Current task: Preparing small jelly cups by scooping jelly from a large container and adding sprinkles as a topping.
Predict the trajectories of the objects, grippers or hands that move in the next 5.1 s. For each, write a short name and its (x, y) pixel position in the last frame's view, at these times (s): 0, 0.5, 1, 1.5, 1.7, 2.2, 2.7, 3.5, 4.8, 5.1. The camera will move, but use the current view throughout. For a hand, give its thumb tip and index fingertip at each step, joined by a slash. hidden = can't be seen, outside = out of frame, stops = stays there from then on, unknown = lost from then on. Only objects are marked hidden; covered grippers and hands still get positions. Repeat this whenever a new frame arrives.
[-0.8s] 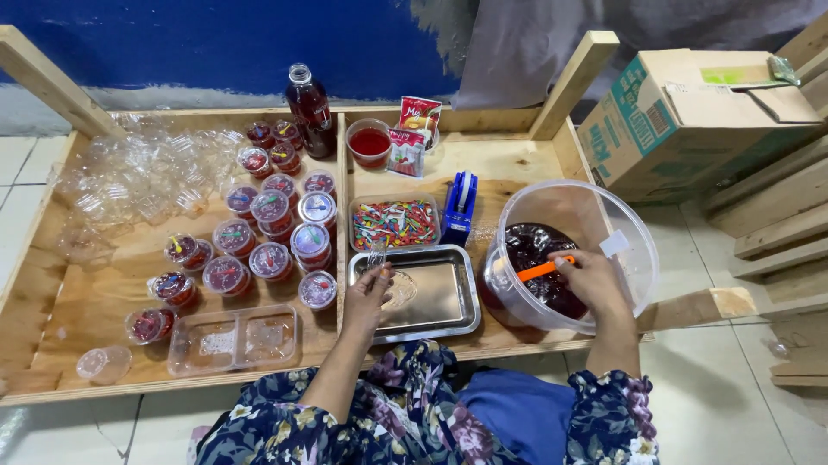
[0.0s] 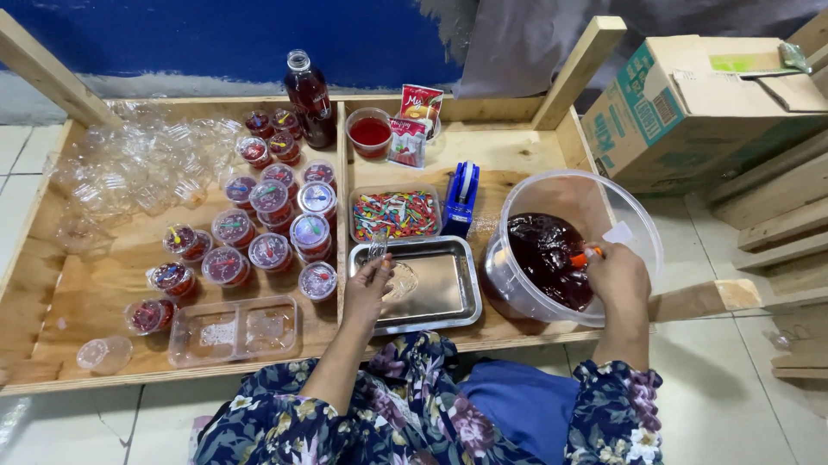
orange plastic ladle: (578, 260) (544, 274) (582, 231) (555, 269) (537, 267) (572, 232) (538, 264) (589, 237) (430, 243) (504, 232)
small clear plastic cup: (378, 247) (379, 244) (378, 245) (377, 245) (377, 246) (375, 245) (376, 245) (371, 251) (391, 262) (396, 259)
right hand: (590, 258)/(588, 251) (561, 257)/(554, 257) (601, 235)/(599, 223) (569, 252)/(565, 252) (559, 256)/(550, 252) (583, 239)/(581, 227) (554, 256)/(547, 252) (651, 225)/(635, 227) (474, 251)/(465, 248) (586, 223)/(571, 227)

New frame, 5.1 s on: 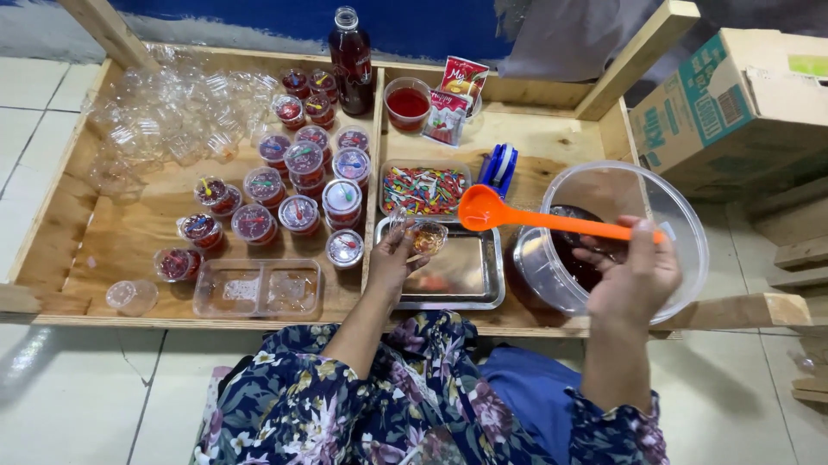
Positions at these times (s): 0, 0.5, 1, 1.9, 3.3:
orange plastic ladle: (550, 221) (653, 237) (634, 243) (528, 221) (614, 238)
right hand: (643, 220)/(625, 223) (721, 235)/(706, 235) (691, 232)/(673, 235) (616, 224)/(596, 226) (654, 227)/(650, 227)

